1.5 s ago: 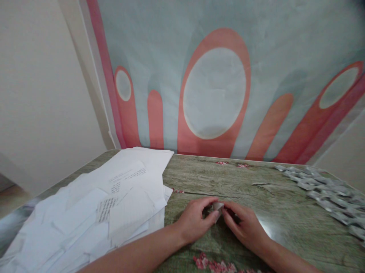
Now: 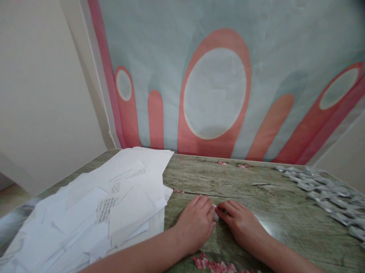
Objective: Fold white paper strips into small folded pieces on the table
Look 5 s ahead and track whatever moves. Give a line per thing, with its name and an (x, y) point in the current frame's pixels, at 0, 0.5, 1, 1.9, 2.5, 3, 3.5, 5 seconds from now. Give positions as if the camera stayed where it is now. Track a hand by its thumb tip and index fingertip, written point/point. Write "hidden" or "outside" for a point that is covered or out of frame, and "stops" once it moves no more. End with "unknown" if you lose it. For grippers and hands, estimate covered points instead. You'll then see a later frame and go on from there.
left hand: (218, 225)/(217, 209) (219, 229)/(217, 212) (217, 228)/(217, 213) (211, 214)/(211, 214) (210, 209)/(208, 210) (210, 211)/(208, 209) (208, 209)/(207, 209) (223, 231)/(217, 210)
right hand: (222, 218)/(216, 214) (226, 215)/(214, 210) (228, 215)/(212, 208) (220, 211)/(218, 214) (219, 210)/(220, 212) (219, 208)/(220, 212) (219, 211)/(219, 212) (218, 207)/(220, 210)

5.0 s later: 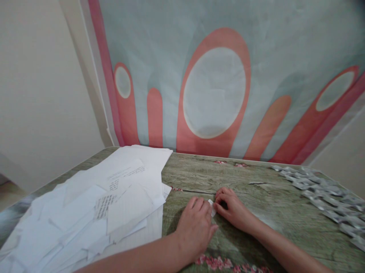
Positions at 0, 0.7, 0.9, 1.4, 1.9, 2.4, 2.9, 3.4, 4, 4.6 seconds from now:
left hand: (220, 228)/(214, 208) (216, 223)/(213, 209) (215, 222)/(214, 208) (215, 223)/(212, 209) (214, 219)/(208, 209) (212, 217)/(208, 210) (207, 211)/(207, 212) (208, 210)/(213, 196) (207, 209)/(210, 202) (213, 208)/(213, 207)
right hand: (215, 205)/(217, 208) (218, 204)/(216, 203) (219, 205)/(216, 203) (220, 213)/(210, 206) (222, 214)/(212, 205) (229, 214)/(213, 207) (224, 212)/(213, 207) (224, 212)/(210, 208) (216, 215)/(212, 207) (220, 210)/(219, 213)

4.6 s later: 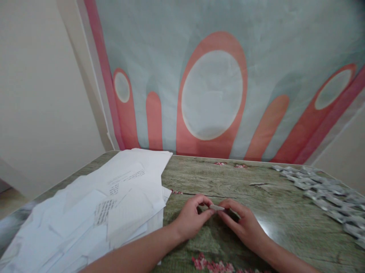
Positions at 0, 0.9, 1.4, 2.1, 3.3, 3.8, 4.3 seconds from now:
left hand: (213, 211)/(214, 210) (212, 217)/(211, 217) (210, 211)/(209, 212) (210, 210)/(208, 211) (213, 212)/(209, 209) (212, 211)/(209, 208) (214, 212)/(212, 210)
right hand: (221, 213)/(219, 215) (220, 216)/(218, 219) (219, 213)/(220, 218) (219, 211)/(222, 218) (220, 213)/(222, 214) (221, 214)/(215, 211) (222, 224)/(216, 220)

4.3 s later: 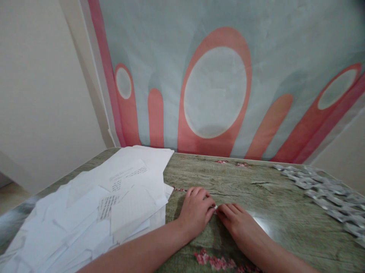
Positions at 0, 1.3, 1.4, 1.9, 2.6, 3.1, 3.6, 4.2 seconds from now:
left hand: (216, 209)/(214, 207) (221, 228)/(217, 207) (221, 229)/(217, 208) (219, 228)/(213, 210) (218, 223)/(215, 214) (216, 215)/(214, 216) (217, 217)/(215, 215) (218, 211)/(216, 210)
right hand: (223, 221)/(218, 216) (230, 217)/(220, 214) (229, 217)/(217, 210) (227, 216)/(218, 211) (226, 217)/(212, 210) (221, 214)/(212, 208) (224, 209)/(221, 214) (220, 212)/(220, 217)

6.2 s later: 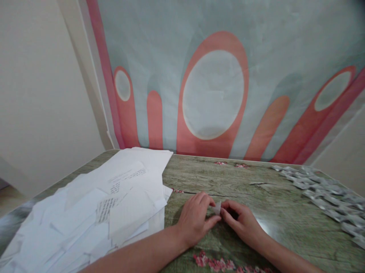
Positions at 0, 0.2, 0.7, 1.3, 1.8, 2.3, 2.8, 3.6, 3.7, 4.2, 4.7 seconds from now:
left hand: (219, 219)/(215, 208) (218, 222)/(215, 210) (215, 218)/(216, 209) (212, 216)/(218, 206) (214, 216)/(217, 208) (213, 215)/(216, 212) (215, 216)/(214, 217) (216, 218)/(216, 218) (217, 218)/(216, 217) (215, 214)/(215, 213) (214, 211)/(215, 213)
right hand: (221, 211)/(220, 217) (220, 213)/(219, 218) (220, 214)/(220, 218) (223, 215)/(219, 213) (223, 214)/(218, 212) (222, 214)/(217, 214) (223, 221)/(219, 218) (220, 216)/(217, 216) (220, 217)/(217, 217) (220, 213)/(220, 218) (219, 210)/(221, 216)

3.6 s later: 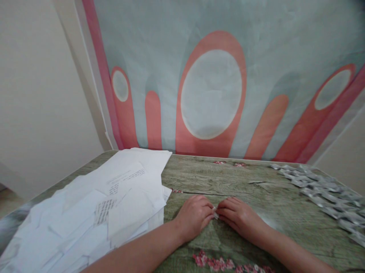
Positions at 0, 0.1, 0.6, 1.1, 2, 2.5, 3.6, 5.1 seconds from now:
left hand: (215, 218)/(216, 218) (216, 217)/(215, 217) (214, 213)/(214, 213) (213, 211)/(214, 213) (214, 212)/(213, 212) (214, 213)/(211, 209) (214, 224)/(214, 220) (210, 218)/(214, 215)
right hand: (219, 216)/(216, 216) (220, 216)/(217, 217) (219, 212)/(220, 218) (218, 210)/(220, 215) (217, 207)/(220, 213) (217, 208)/(220, 211) (218, 208)/(218, 209) (222, 214)/(218, 213)

